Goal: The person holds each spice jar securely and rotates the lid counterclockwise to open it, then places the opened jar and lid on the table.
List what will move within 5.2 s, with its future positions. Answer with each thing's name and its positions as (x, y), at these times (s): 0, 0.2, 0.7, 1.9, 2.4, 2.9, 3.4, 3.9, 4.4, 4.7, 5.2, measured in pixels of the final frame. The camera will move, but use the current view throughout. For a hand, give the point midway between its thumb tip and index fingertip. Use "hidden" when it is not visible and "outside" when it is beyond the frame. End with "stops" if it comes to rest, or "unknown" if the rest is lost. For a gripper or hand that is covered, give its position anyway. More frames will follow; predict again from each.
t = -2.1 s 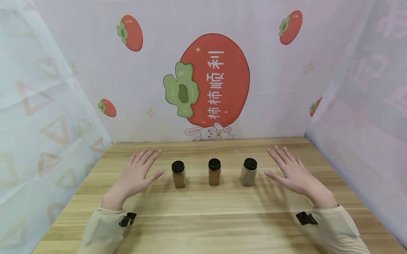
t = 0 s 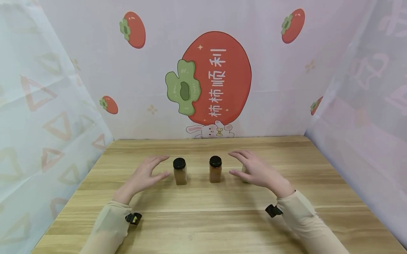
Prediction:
left hand: (168, 166) (169, 166) (171, 167) (174, 168) (174, 169) stops
right hand: (230, 163) (225, 163) (214, 163) (191, 161) (185, 163) (181, 163) (179, 163) stops

